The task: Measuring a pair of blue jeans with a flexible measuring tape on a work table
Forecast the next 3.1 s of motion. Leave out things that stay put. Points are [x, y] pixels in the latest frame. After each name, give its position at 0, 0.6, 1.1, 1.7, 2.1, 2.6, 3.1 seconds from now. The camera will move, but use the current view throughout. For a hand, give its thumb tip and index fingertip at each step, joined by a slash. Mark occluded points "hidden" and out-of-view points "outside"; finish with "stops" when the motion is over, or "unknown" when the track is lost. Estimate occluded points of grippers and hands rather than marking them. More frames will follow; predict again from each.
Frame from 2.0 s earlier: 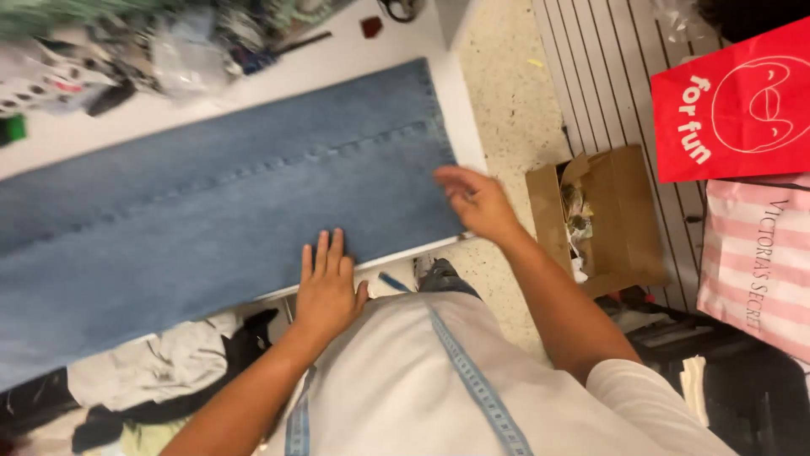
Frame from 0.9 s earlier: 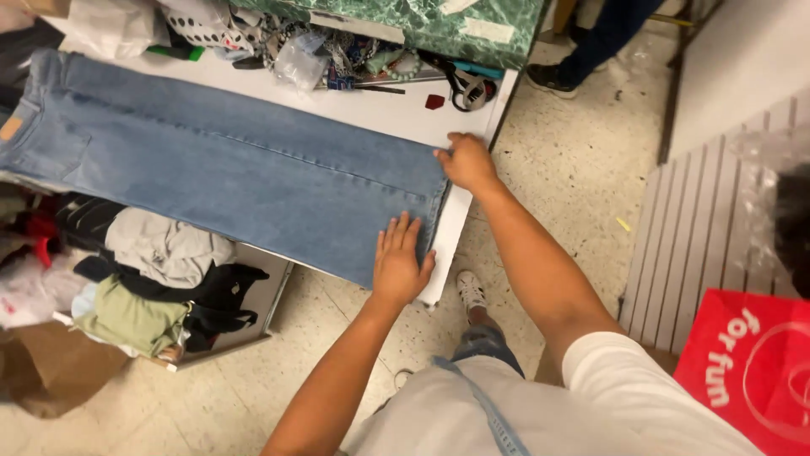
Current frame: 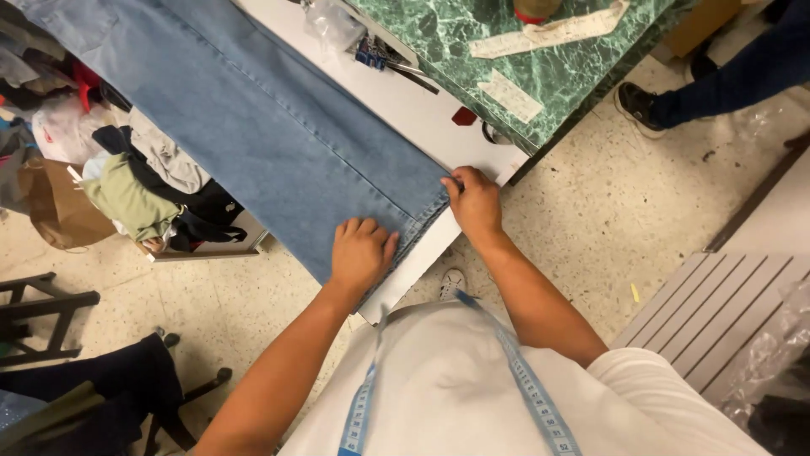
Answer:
blue jeans: [240, 114] [253, 104] [255, 103] [283, 87] [314, 90] [236, 119] [267, 162]
left hand: [398, 239]/[384, 243] [428, 233]/[425, 205] [441, 212]/[448, 192] [450, 214]/[454, 192] [460, 228]/[455, 194] [392, 299]/[386, 263] [355, 314]/[367, 305]
right hand: [441, 181]/[454, 177] [445, 202]/[453, 160] [462, 199]/[475, 191] [460, 188]/[455, 176] [434, 206]/[440, 200] [435, 208]/[448, 166] [396, 216]/[431, 180]

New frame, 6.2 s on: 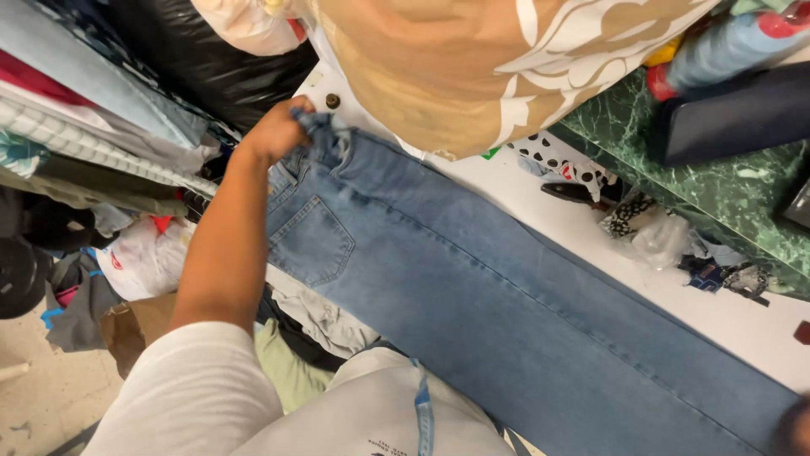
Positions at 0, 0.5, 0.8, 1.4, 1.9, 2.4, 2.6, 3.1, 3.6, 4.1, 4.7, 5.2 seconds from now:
blue jeans: [506, 310] [499, 342] [480, 316] [478, 318] [462, 305] [456, 302] [449, 279] [460, 286] [466, 286] [478, 286] [488, 297] [488, 297]
left hand: [313, 143]/[316, 119] [275, 106]/[268, 135] [278, 87]/[265, 119] [377, 155]/[368, 148] [521, 251]/[521, 237] [533, 252]/[553, 237] [613, 357]/[643, 329] [758, 410]/[763, 362] [805, 432]/outside outside outside outside

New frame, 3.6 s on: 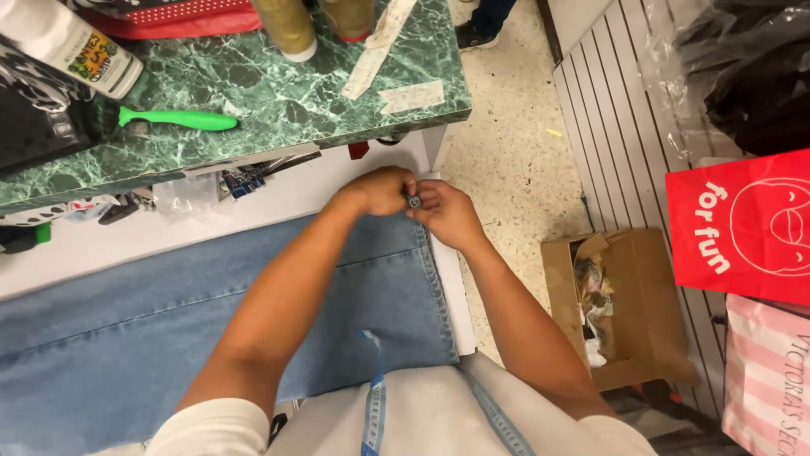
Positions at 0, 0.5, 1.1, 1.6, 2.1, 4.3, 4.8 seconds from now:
blue jeans: [177, 323] [187, 313] [192, 317] [192, 317] [192, 317] [213, 315] [255, 299]
left hand: [406, 210]/[411, 200] [415, 188]/[409, 180] [438, 365]/[436, 319] [421, 380]/[439, 355] outside outside outside
right hand: [408, 215]/[417, 183] [420, 258]/[433, 236] [418, 289]/[401, 270] [402, 332]/[396, 287] [378, 318]/[379, 263] unknown

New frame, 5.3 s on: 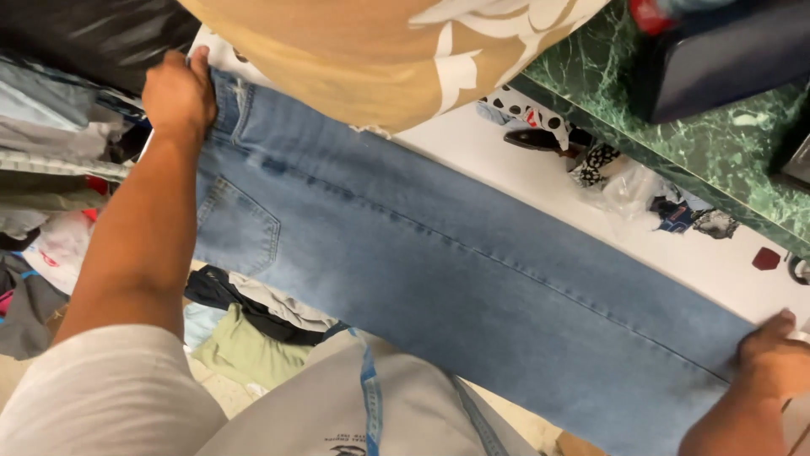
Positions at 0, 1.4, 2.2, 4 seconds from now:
blue jeans: [443, 266] [463, 263] [528, 352] [522, 347]
left hand: [206, 51]/[190, 77] [329, 195]/[322, 175] outside unknown
right hand: [796, 312]/[775, 358] [744, 392]/[782, 389] [738, 386]/[746, 370] [782, 334]/[783, 319]

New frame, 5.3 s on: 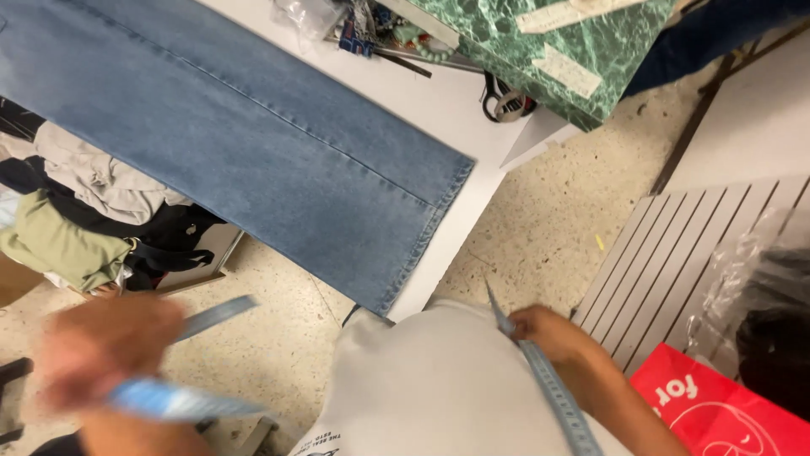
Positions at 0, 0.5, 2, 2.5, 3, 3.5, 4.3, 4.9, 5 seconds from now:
light blue measuring tape: [542, 374] [649, 339] [538, 310] [538, 322] [531, 321] [536, 313] [524, 319] stops
red tailor's chalk: hidden hidden hidden hidden hidden hidden [444, 146] [483, 172] [475, 190]
left hand: [293, 323]/[295, 322] [276, 286]/[263, 263] [460, 209]/[458, 188] [466, 219]/[462, 171] [470, 221]/[463, 172] [479, 231]/[465, 176] stops
right hand: [516, 335]/[504, 322] [634, 232]/[630, 216] [471, 178]/[480, 187] [484, 181]/[480, 188] [483, 183]/[480, 189] [486, 199]/[486, 182] [437, 144]/[429, 153] [473, 159]/[459, 157] [474, 176]/[474, 170]

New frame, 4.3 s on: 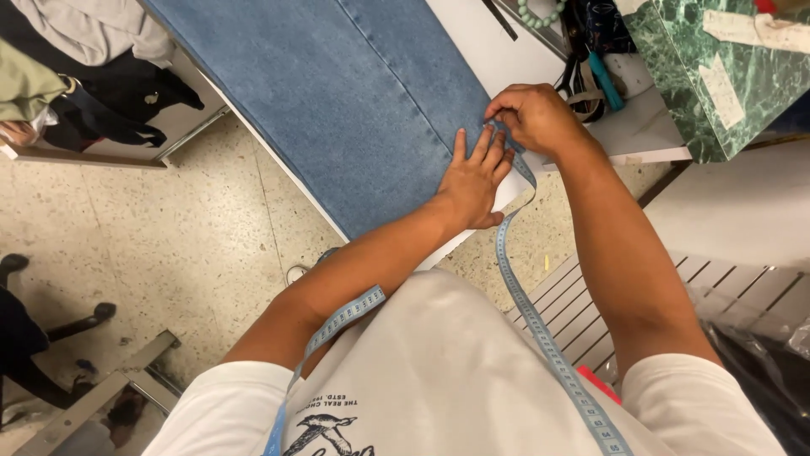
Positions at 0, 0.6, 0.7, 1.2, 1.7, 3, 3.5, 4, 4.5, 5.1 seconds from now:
light blue measuring tape: [529, 317] [533, 317] [531, 312] [516, 349] [503, 391] [488, 389] [495, 399] [508, 403] [513, 404] [484, 361]
red tailor's chalk: [491, 117] [526, 160] [512, 175] [446, 248] hidden hidden hidden hidden hidden hidden
left hand: [504, 218]/[512, 151] [502, 216]/[512, 151] [502, 216]/[512, 151] [378, 239]/[386, 222] [376, 279]/[391, 263] [377, 276]/[385, 271] [375, 282]/[384, 273] [368, 282]/[392, 264] [370, 280]/[391, 264] [375, 278]/[390, 267]
right hand: [502, 111]/[488, 117] [539, 141]/[527, 133] [526, 159]/[527, 153] [452, 228]/[445, 239] [398, 279]/[403, 292] [409, 258]/[408, 276] [393, 283]/[409, 299] [405, 282]/[405, 292] [403, 283]/[408, 288] [366, 230]/[353, 233]

